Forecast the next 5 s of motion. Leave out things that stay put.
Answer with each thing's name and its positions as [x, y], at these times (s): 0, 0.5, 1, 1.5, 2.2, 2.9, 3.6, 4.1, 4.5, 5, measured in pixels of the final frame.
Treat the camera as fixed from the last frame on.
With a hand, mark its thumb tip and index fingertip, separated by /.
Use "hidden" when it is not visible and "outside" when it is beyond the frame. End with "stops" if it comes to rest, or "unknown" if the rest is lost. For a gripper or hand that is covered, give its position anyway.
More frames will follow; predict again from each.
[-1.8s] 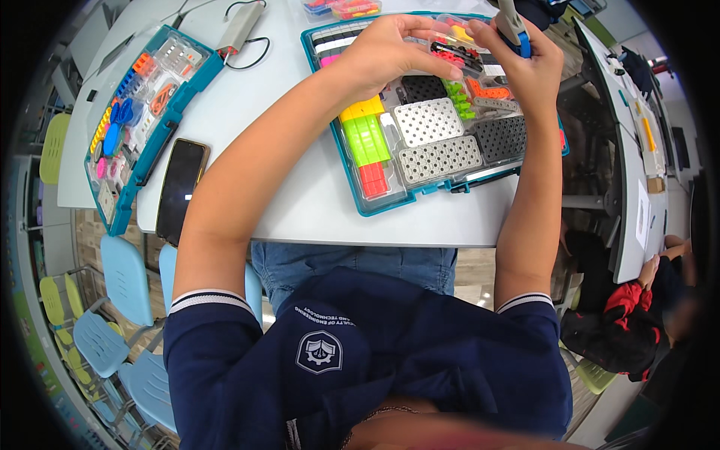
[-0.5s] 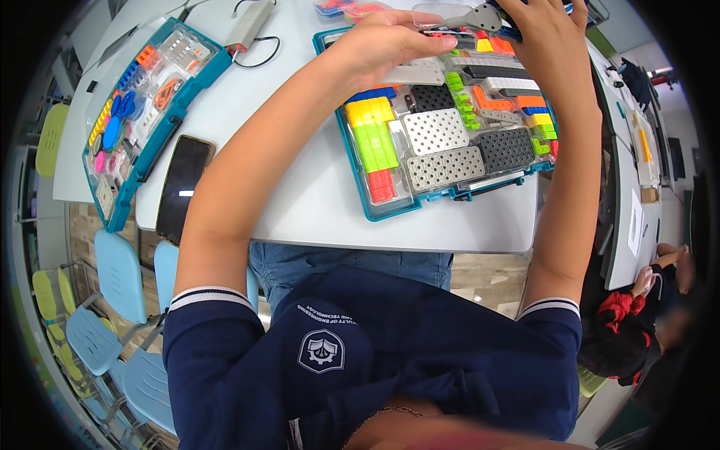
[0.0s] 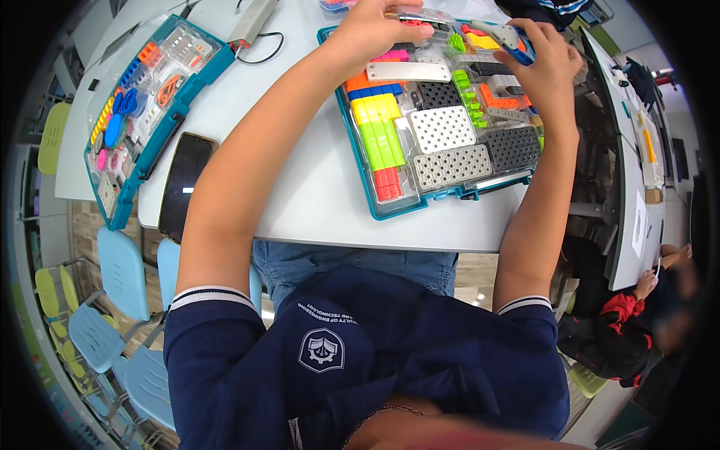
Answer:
blue-handled gray pliers: [509, 39] [452, 27] [446, 3] [487, 24] [476, 25] [472, 26] [517, 20] [441, 16] [388, 37] [392, 40]
clear box of red and black parts: [422, 21] [439, 35] [441, 32] [430, 33] [427, 39] [425, 39] [419, 46] stops
gray module with black cables: [253, 20] [253, 20] [253, 20] [253, 20] [253, 20] [253, 20] [264, 9] outside hidden hidden
left hand: [423, 33]/[419, 11] [407, 26]/[409, 7] [380, 24]/outside [418, 48]/[407, 5] [436, 53]/[398, 25] [402, 45]/[401, 26] [269, 12]/[238, 5] outside outside outside
right hand: [500, 49]/[508, 21] [426, 31]/[454, 14] [429, 9]/[449, 5] [448, 19]/[463, 24] [438, 24]/[451, 23] [440, 28]/[453, 29] [481, 6]/[486, 16] [417, 42]/[417, 13] [376, 70]/[371, 62] [380, 72]/[378, 68]

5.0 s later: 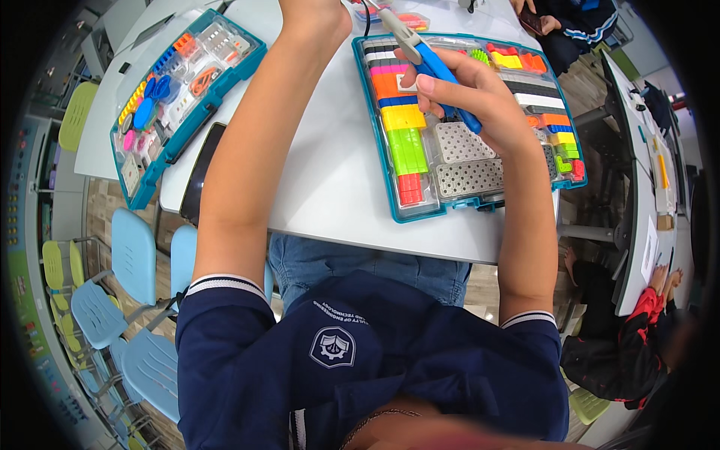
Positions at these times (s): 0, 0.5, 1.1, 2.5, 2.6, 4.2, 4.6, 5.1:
blue-handled gray pliers: [423, 54] [421, 55] [455, 56] [498, 41] [496, 37] [496, 63] stops
gray module with black cables: hidden hidden hidden hidden hidden hidden [409, 58] [422, 72]
left hand: outside outside outside outside outside outside [379, 65]/[416, 52] [397, 80]/[438, 56]
right hand: [411, 83]/[408, 79] [410, 88]/[405, 80] [456, 101]/[447, 67] [518, 46]/[494, 27] [515, 44]/[490, 25] [524, 81]/[497, 44] [514, 82]/[496, 45] [500, 78]/[493, 42]

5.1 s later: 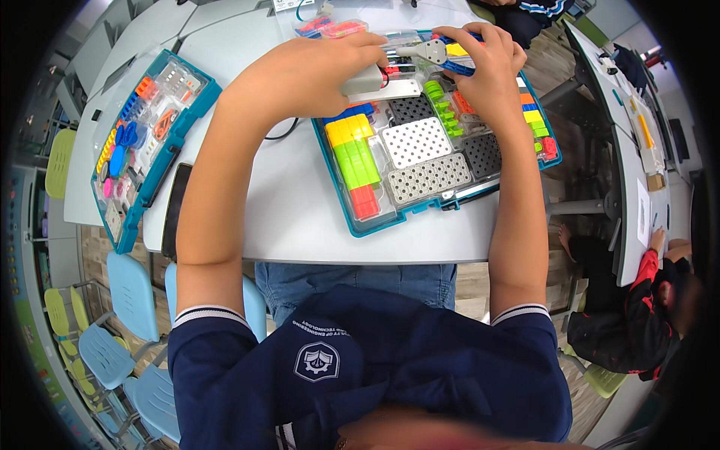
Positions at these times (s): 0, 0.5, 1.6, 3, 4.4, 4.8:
blue-handled gray pliers: [444, 51] [455, 48] [406, 48] [440, 59] [425, 52] [424, 46]
gray module with black cables: [362, 80] [371, 86] [312, 29] [356, 36] [310, 10] [308, 2]
left hand: [342, 92]/[379, 59] [351, 101]/[386, 59] [281, 10]/outside [322, 14]/[366, 2] [363, 19]/outside [358, 16]/outside
right hand: [453, 68]/[437, 33] [469, 69]/[455, 34] [390, 69]/[408, 23] [434, 104]/[434, 52] [406, 89]/[425, 36] [403, 83]/[426, 31]

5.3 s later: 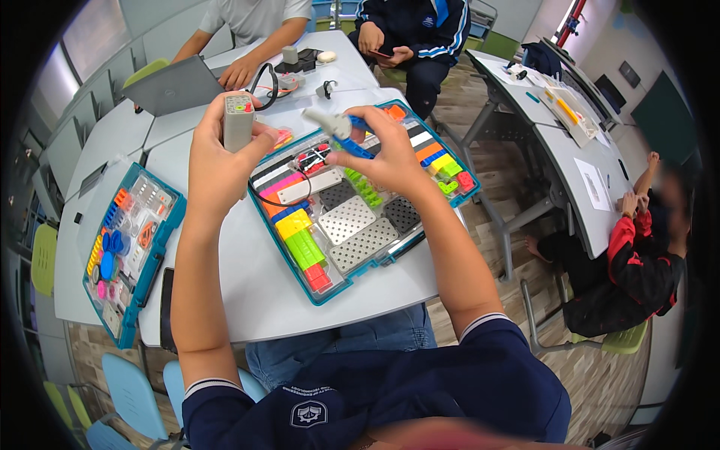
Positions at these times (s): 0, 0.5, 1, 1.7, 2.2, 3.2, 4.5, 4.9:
blue-handled gray pliers: [347, 129] [363, 141] [371, 126] [359, 127] [352, 135] [357, 153] [369, 133] [366, 160]
gray module with black cables: [237, 126] [287, 146] [279, 125] [276, 129] [282, 133] [291, 139] [259, 124] [282, 137]
left hand: [277, 133]/[259, 108] [317, 167]/[303, 129] [291, 142]/[274, 104] [260, 143]/[260, 115] [255, 142]/[273, 117] [273, 133]/[283, 126] [292, 139]/[273, 118] [311, 156]/[302, 132]
right hand: [327, 160]/[344, 120] [321, 160]/[338, 145] [345, 150]/[357, 138] [336, 138]/[350, 115] [358, 144]/[343, 118] [343, 198]/[353, 156] [340, 145]/[358, 123] [328, 165]/[325, 143]

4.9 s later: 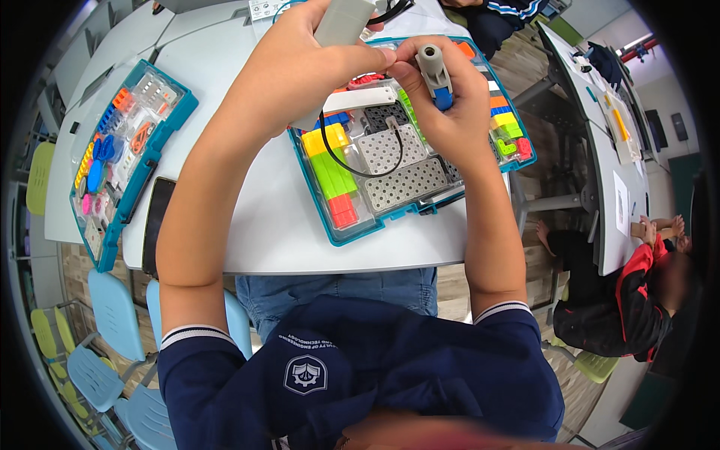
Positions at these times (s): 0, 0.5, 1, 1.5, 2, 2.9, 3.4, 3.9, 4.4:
blue-handled gray pliers: [439, 84] [415, 72] [435, 55] [380, 85] [377, 87] [376, 88] [417, 74] [398, 77] [397, 73]
gray module with black cables: [339, 29] [282, 63] [283, 45] [257, 27] [291, 38] [278, 45] hidden hidden hidden
left hand: [374, 59]/[363, 32] [344, 9]/outside outside outside outside outside unknown
right hand: [388, 78]/[394, 50] [406, 80]/[404, 52] [386, 62]/[414, 41] [351, 124]/[357, 97] [357, 125]/[343, 118] [344, 118]/[394, 144] [398, 95]/[408, 122] [374, 103]/[384, 114] [363, 100]/[387, 83]

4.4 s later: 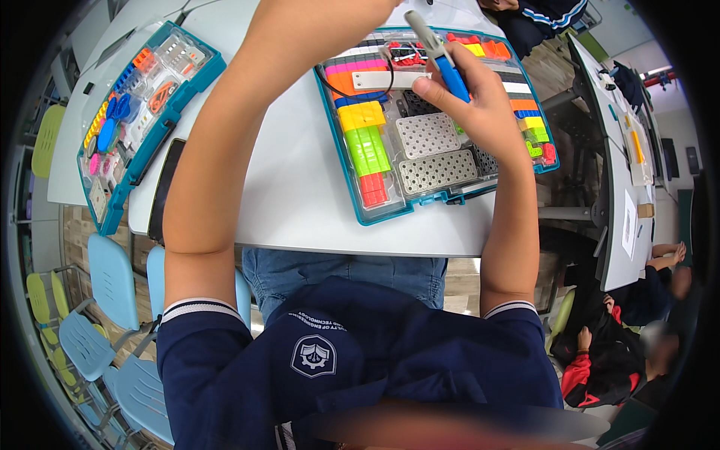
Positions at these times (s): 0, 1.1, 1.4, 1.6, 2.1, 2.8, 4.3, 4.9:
blue-handled gray pliers: [441, 61] [443, 38] [493, 45] [490, 45] [484, 49] [473, 67] [504, 65] [442, 143]
gray module with black cables: hidden [333, 45] [320, 18] hidden hidden hidden [263, 48] [263, 48]
clear box of red and green pins: [364, 18] [364, 18] [364, 18] [364, 18] [364, 18] [364, 18] [382, 14] [396, 76]
left hand: outside outside outside outside outside [264, 20]/[239, 1] [389, 35]/outside [413, 114]/[384, 58]
right hand: [406, 82]/[427, 69] [417, 48]/[437, 36] [446, 46]/[468, 47] [448, 49]/[456, 53] [446, 55]/[445, 56] [462, 79]/[475, 54] [453, 57]/[468, 42] [419, 123]/[424, 99]

